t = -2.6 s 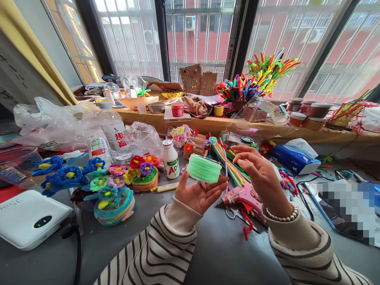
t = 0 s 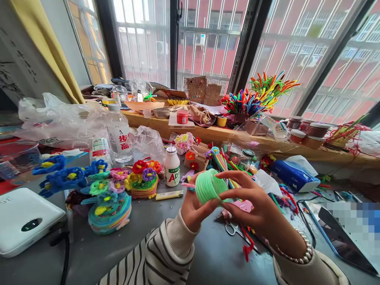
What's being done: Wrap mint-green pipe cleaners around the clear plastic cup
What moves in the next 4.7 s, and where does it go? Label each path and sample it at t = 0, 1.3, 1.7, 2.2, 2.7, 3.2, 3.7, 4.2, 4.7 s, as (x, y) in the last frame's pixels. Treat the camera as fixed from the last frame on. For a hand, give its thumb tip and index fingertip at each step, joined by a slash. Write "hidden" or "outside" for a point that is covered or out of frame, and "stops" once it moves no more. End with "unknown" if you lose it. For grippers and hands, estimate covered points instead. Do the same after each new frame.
plastic cup wrapped in mint-green pipe cleaners: (211, 188) (211, 189) (211, 190) (213, 192) (212, 191) (209, 187) (199, 181) (203, 183) (202, 181)
left hand: (217, 199)/(207, 174) (213, 193)/(209, 176) (219, 194)/(214, 178) (219, 192)/(216, 179) (217, 190)/(210, 178) (212, 187)/(206, 178) (198, 178)/(201, 176) (203, 179)/(206, 178) (201, 179)/(201, 176)
right hand: (224, 205)/(217, 203) (223, 199)/(217, 202) (220, 200)/(214, 202) (223, 196)/(213, 203) (222, 197)/(211, 196) (230, 191)/(219, 190) (268, 164)/(262, 167) (243, 169)/(242, 168) unknown

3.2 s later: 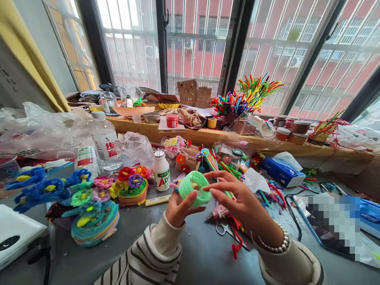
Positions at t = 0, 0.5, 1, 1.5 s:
plastic cup wrapped in mint-green pipe cleaners: (195, 189) (186, 184) (190, 186) (190, 184)
left hand: (197, 189)/(194, 181) (184, 182)/(189, 179) (189, 182)/(194, 181) (188, 182)/(190, 179)
right hand: (212, 192)/(203, 192) (250, 164)/(246, 167) (231, 169)/(230, 169) unknown

